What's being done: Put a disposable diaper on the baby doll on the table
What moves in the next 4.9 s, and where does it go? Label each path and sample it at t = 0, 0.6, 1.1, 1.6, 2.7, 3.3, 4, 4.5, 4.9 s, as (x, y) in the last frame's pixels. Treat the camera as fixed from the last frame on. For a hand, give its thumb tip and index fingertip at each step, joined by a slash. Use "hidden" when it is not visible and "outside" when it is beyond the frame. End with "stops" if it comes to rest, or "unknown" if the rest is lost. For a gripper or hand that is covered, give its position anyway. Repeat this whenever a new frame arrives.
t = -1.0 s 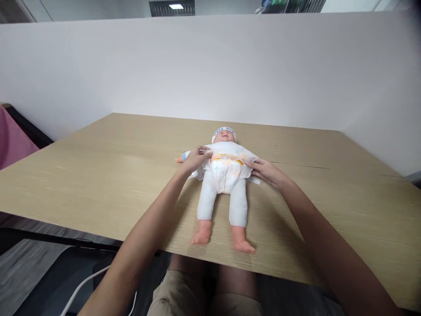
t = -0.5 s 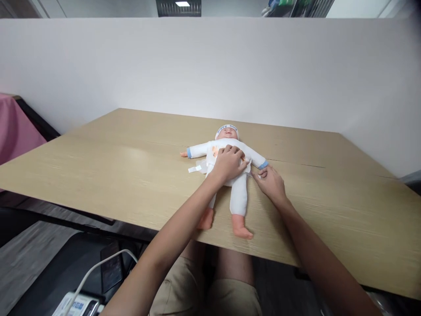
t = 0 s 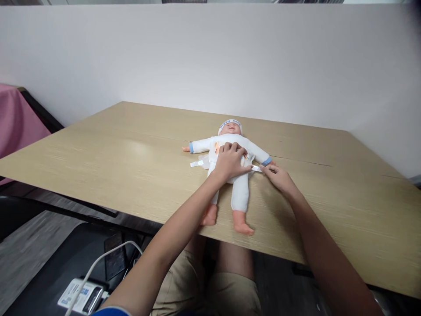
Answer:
left hand: (252, 167)/(245, 156) (248, 167)/(242, 149) (222, 152)/(222, 143) (225, 148)/(227, 144) (246, 167)/(244, 143) (224, 151)/(224, 143) (200, 151)/(196, 157) (221, 139)/(219, 143) (220, 165)/(218, 167)
right hand: (259, 167)/(265, 176) (239, 147)/(242, 156) (245, 164)/(240, 153) (244, 157)/(248, 157) (239, 147)/(244, 155) (241, 164)/(234, 150) (218, 150)/(226, 149) (223, 146)/(228, 152) (234, 150)/(236, 151)

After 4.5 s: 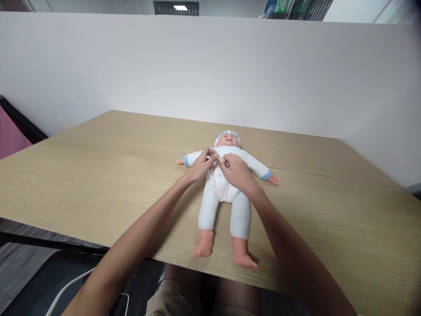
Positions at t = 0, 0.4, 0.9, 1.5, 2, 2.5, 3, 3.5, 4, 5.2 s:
left hand: (219, 155)/(217, 158) (219, 186)/(217, 187) (225, 204)/(218, 196) (225, 201)/(218, 200) (225, 200)/(218, 193) (225, 200)/(216, 191) (222, 192)/(219, 192) (224, 192)/(216, 192) (223, 192)/(216, 193) (205, 162)/(203, 153)
right hand: (221, 161)/(227, 168) (234, 167)/(236, 168) (236, 204)/(238, 203) (231, 206)/(233, 204) (229, 202)/(237, 198) (236, 199)/(240, 200) (235, 197)/(235, 198) (235, 197)/(237, 199) (235, 197)/(239, 201) (249, 167)/(252, 165)

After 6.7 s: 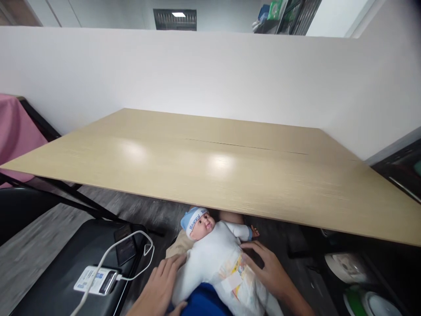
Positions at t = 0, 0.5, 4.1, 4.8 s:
baby doll in white outfit: (222, 262) (223, 260) (214, 267) (214, 267)
white disposable diaper: (238, 283) (243, 280) hidden (260, 296)
left hand: (186, 297)/(191, 258) (239, 282)/(246, 274) (255, 306)/(249, 289) outside/(249, 292)
right hand: (244, 253)/(240, 247) (248, 244)/(246, 242) unknown

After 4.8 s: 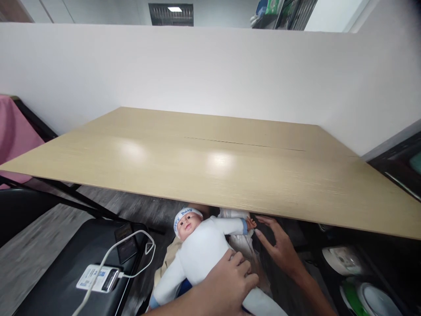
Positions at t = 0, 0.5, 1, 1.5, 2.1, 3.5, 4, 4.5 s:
baby doll in white outfit: (214, 263) (210, 263) (210, 270) (246, 229) (234, 215) (228, 174) (226, 159) (225, 147)
left hand: outside/(248, 286) outside/(248, 283) outside/(225, 315) (200, 200)/(204, 179) (200, 193)/(203, 179) (196, 163)/(195, 153) (197, 149)/(196, 141) (197, 141)/(196, 133)
right hand: (259, 232)/(257, 219) (222, 229)/(219, 227) (228, 240)/(215, 224) (272, 198)/(269, 186) (265, 198)/(269, 194) (255, 168)/(256, 161) (251, 153)/(253, 147) (251, 145)/(252, 139)

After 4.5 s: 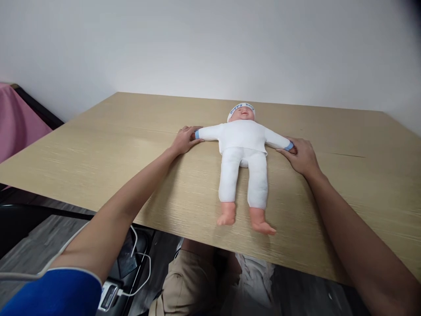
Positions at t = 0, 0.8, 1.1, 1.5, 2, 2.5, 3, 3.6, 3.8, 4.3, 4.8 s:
baby doll in white outfit: (243, 150) (244, 140) stops
white disposable diaper: (253, 284) (253, 284) (253, 284) (253, 284) (253, 284) (253, 284) (253, 284) (253, 284) (253, 284) (249, 268) (250, 266)
left hand: (204, 141)/(203, 129) (207, 134)/(205, 123) (205, 137)/(204, 125) (201, 134)/(201, 126) (201, 133)/(201, 125) (195, 128)/(195, 128) (195, 127)/(195, 130) (194, 151)/(197, 150) outside (247, 292)/(238, 287) (260, 295)/(256, 280)
right hand: (280, 149)/(282, 139) (278, 140)/(280, 131) (280, 144)/(286, 131) (284, 144)/(285, 136) (283, 143)/(284, 136) (293, 142)/(291, 140) (295, 143)/(292, 141) (303, 161)/(304, 155) (320, 263)/(321, 260) (272, 304)/(273, 296) (267, 290)/(265, 285)

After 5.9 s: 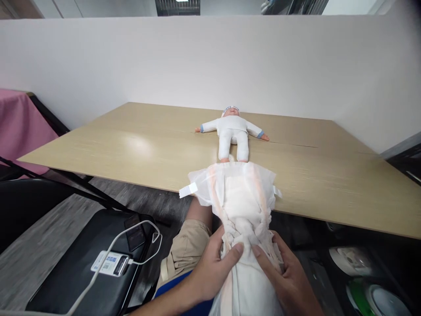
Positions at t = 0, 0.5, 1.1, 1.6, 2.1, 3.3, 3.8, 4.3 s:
baby doll in white outfit: (232, 132) (232, 132) (232, 132) (232, 132) (232, 132) (231, 125) (228, 122) (229, 120)
white disposable diaper: (243, 235) (239, 241) (237, 239) (231, 218) (229, 208) (231, 212) (229, 185) (227, 163)
left hand: (245, 243)/(244, 220) (239, 235)/(240, 225) (238, 234)/(240, 223) (226, 228)/(220, 230) (209, 167)/(216, 160) (247, 133)/(252, 126) (243, 112)/(245, 105) (242, 116)/(244, 107)
right hand: (255, 243)/(251, 232) (248, 239)/(251, 233) (225, 207)/(224, 190) (223, 195)/(222, 181) (223, 192)/(221, 177) (225, 176)/(220, 163) unknown

